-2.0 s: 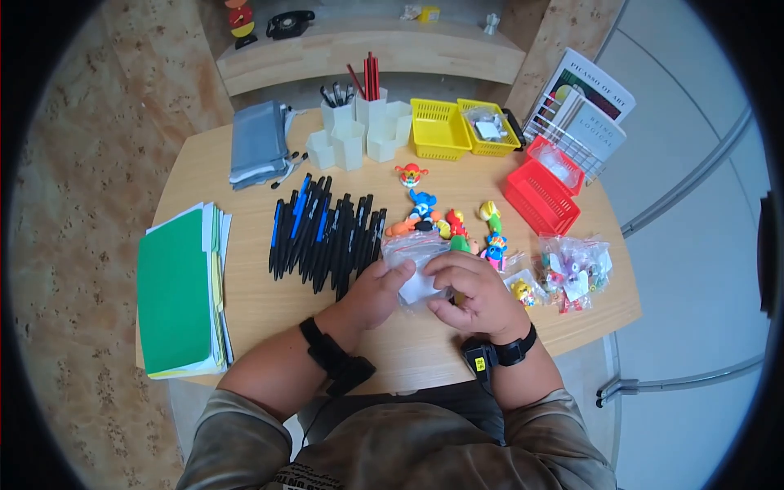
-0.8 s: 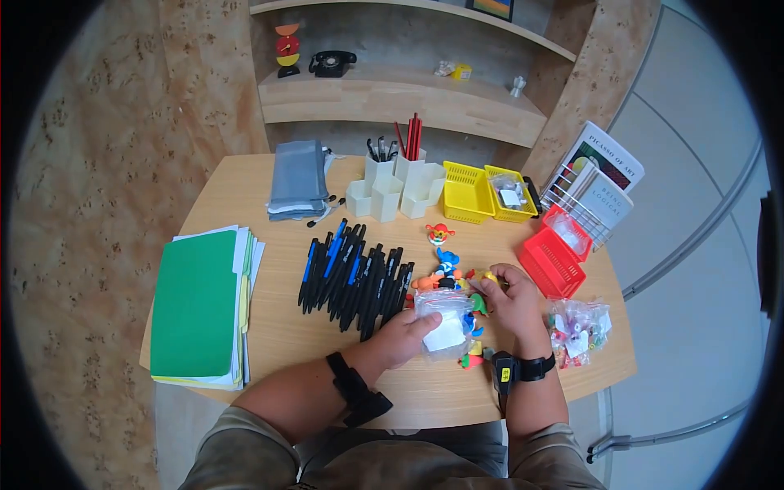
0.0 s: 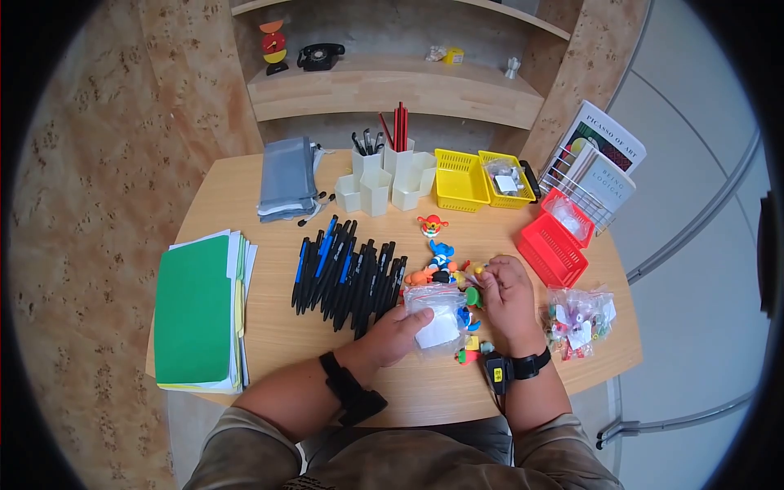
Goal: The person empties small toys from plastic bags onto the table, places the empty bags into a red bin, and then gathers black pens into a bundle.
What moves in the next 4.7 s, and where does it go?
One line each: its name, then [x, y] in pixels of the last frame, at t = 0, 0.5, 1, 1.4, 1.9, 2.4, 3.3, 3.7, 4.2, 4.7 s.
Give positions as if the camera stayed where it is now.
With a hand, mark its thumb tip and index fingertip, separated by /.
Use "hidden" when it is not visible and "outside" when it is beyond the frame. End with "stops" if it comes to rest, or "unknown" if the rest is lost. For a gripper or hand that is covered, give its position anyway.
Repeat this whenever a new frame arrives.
small clear zip bag: [477, 273] [508, 276] [430, 323] [427, 322] [434, 330] hidden hidden hidden hidden hidden
yellow bear toy with red shirt: [478, 271] [498, 278] [513, 335] stops
small clear zip bag: hidden hidden hidden hidden [554, 318] [557, 313] [527, 305] [533, 308] [468, 329] [428, 350]
red and yellow figure toy with teal cap: hidden hidden hidden hidden hidden hidden [516, 302] [521, 307] [505, 319] [477, 338]
right hand: [486, 275]/[487, 272] [529, 263]/[530, 262] [443, 350]/[446, 344] [440, 359]/[443, 357] [441, 358]/[451, 349] [555, 327]/[562, 314] [538, 319]/[543, 313] [552, 301]/[553, 301] [497, 338]/[501, 341] [447, 365]/[449, 357]

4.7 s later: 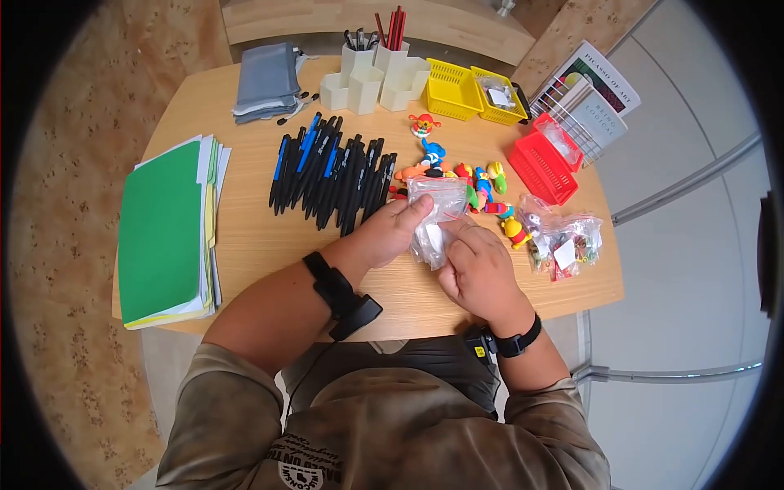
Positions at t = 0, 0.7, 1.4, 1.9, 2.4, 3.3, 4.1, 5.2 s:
small clear zip bag: [537, 217] [538, 214] [541, 188] [521, 181] [532, 192] [509, 209] [427, 259] [440, 221]
purple figure toy: hidden [530, 219] [526, 202] [506, 195] [522, 205] [501, 224] [505, 232] [505, 232]
left hand: [431, 200]/[448, 207] [436, 215]/[447, 214] [435, 217]/[447, 215] [434, 219]/[447, 217] [433, 219]/[445, 218] [431, 223]/[441, 218] [421, 214]/[435, 215] [432, 218]/[448, 203]
right hand: [448, 263]/[451, 253] [535, 240]/[537, 229] [563, 177]/[552, 179] [555, 176]/[548, 179] [559, 180]/[550, 181] [537, 187]/[531, 188] [441, 278]/[448, 276] [462, 236]/[468, 230]

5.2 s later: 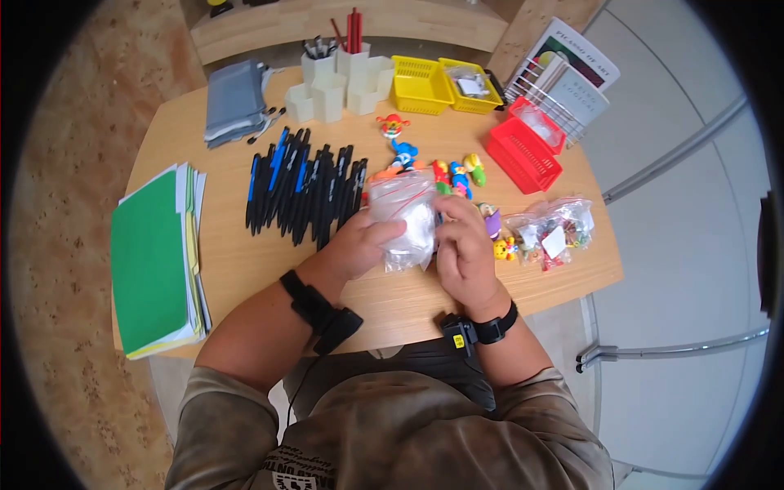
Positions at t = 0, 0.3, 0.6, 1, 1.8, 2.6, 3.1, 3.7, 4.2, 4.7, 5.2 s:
stack of empty clear zip bags: [403, 218] [414, 236] [510, 179] [538, 116] [533, 121] stops
small clear zip bag with white label: hidden hidden hidden [526, 225] [526, 225] [526, 225] [522, 226] [490, 187] [484, 177] [479, 178] [489, 190]
small figure toy with dark green cap: hidden hidden hidden hidden hidden hidden hidden [485, 188] [481, 174] [478, 174] hidden
left hand: [403, 223]/[420, 205] [417, 251]/[435, 218] [421, 250]/[425, 237] [422, 250]/[415, 249] [421, 251]/[416, 249] [420, 247]/[421, 247] [423, 249]/[423, 247] [424, 250]/[423, 250] stops
right hand: [436, 238]/[439, 232] [430, 238]/[426, 214] [526, 175]/[523, 161] [554, 107]/[558, 107] [544, 123]/[541, 121] [517, 167]/[523, 155] [519, 258]/[524, 234] [488, 201]/[498, 184] [479, 186]/[484, 164] [496, 174]/[493, 173] [488, 175]/[490, 179]

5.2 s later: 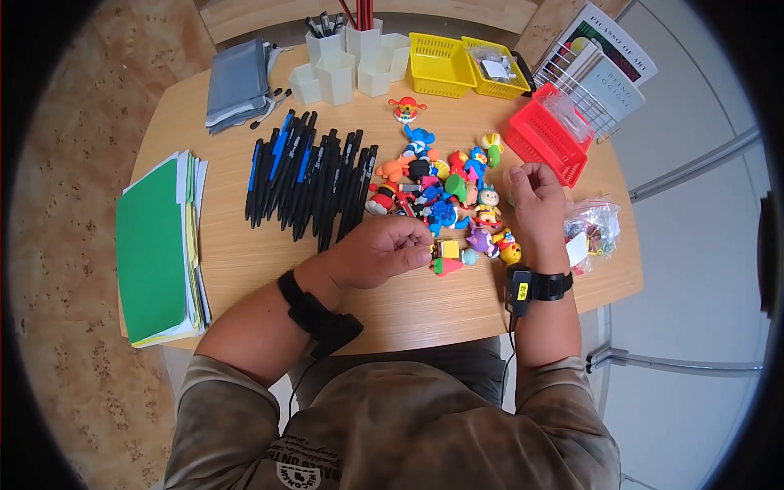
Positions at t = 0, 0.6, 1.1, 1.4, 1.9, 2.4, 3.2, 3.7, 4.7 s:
small clear zip bag with white label: [511, 186] [494, 188] [504, 177] [493, 189] [513, 192] [507, 179] [416, 242] [432, 232] [423, 250]
small figure toy with dark green cap: hidden hidden [501, 185] [493, 189] [508, 194] [500, 197] [505, 213] stops
small clear zip bag with white label: hidden hidden hidden hidden hidden [571, 246] [571, 246] [571, 246] [548, 244]
left hand: [429, 256]/[425, 255] [430, 257]/[427, 252] [429, 257]/[426, 253] [428, 258]/[426, 254] [429, 259]/[423, 256] [428, 258]/[426, 253] [420, 246]/[438, 222] [422, 260]/[434, 239] [426, 244]/[436, 236]
right hand: [511, 171]/[512, 175] [488, 188]/[495, 190] [514, 173]/[515, 175] [482, 188]/[487, 174] [537, 167]/[532, 163] [504, 174]/[514, 159] [421, 284]/[420, 239] [455, 216]/[463, 200] [541, 265]/[555, 251]

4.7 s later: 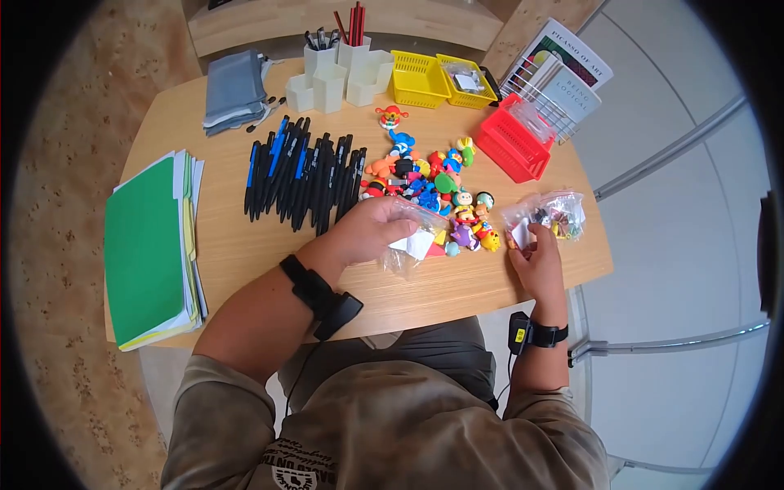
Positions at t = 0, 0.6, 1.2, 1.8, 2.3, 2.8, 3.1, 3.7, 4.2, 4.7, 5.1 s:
small clear zip bag with white label: [412, 238] [412, 239] [412, 239] [412, 237] [412, 237] [411, 237] [412, 236] [397, 245] [396, 241] [395, 244] [395, 234]
small clear zip bag with white label: [522, 227] [505, 205] [505, 202] [503, 162] [507, 170] [515, 162] [500, 183] [403, 217] [397, 210] [403, 213] [423, 199]
red toy with yellow markings: hidden hidden hidden [502, 165] [503, 174] [494, 188] [488, 196] [410, 207] [403, 188] [410, 203] [437, 187]
left hand: [417, 226]/[425, 221] [418, 227]/[423, 221] [419, 227]/[425, 222] [418, 229]/[426, 221] [417, 226]/[426, 218] [418, 225]/[426, 216] [419, 226]/[425, 221] [399, 189]/[410, 196] [409, 206]/[420, 185] [418, 216]/[419, 210] [412, 232]/[415, 214]
right hand: [517, 247]/[528, 234] [505, 234]/[512, 219] [507, 226]/[507, 224] [519, 154]/[513, 157] [535, 161]/[531, 161] [528, 164]/[526, 163] [532, 164]/[531, 165] [398, 269]/[399, 263] [409, 246]/[417, 236] [422, 203]/[422, 192] [458, 181]/[450, 176]

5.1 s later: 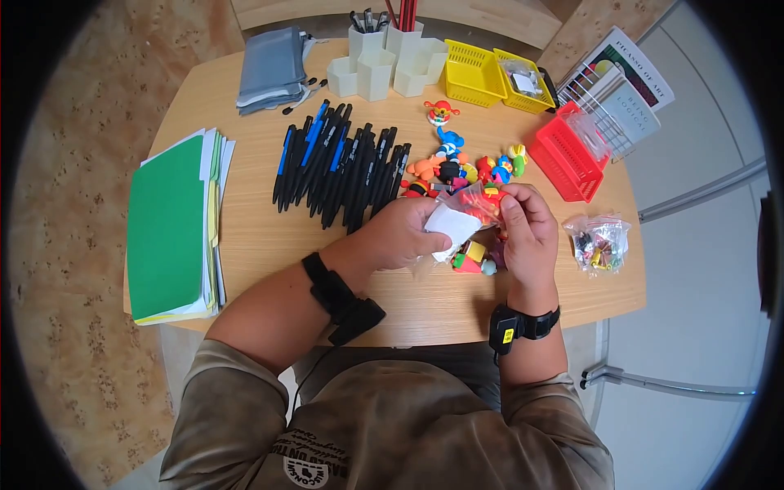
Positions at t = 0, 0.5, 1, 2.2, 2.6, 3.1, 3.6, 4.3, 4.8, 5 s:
small clear zip bag with white label: [431, 245] [435, 244] [433, 241] [426, 222] [422, 214] [430, 220] [434, 241] [445, 243] stops
small clear zip bag with white label: [466, 214] [463, 221] [456, 218] [462, 206] [457, 200] [466, 205] [442, 227] [450, 228] stops
red toy with yellow markings: [483, 202] [480, 210] [472, 204] [481, 204] [522, 192] stops
left hand: [450, 247]/[456, 226] [449, 241]/[457, 218] [442, 232]/[457, 216] [431, 209]/[443, 193] [425, 202]/[435, 185] [437, 214]/[450, 198] [429, 196]/[448, 208] [447, 229]/[461, 215] [450, 243]/[462, 217] [452, 251]/[462, 221]
right hand: [506, 199]/[499, 192] [499, 198]/[494, 190] [478, 215]/[473, 200] [502, 208]/[496, 200] [550, 190]/[544, 182] [482, 219]/[491, 209] [468, 228]/[465, 224] [474, 217]/[477, 213] [462, 220]/[472, 221] [466, 221]/[480, 226]

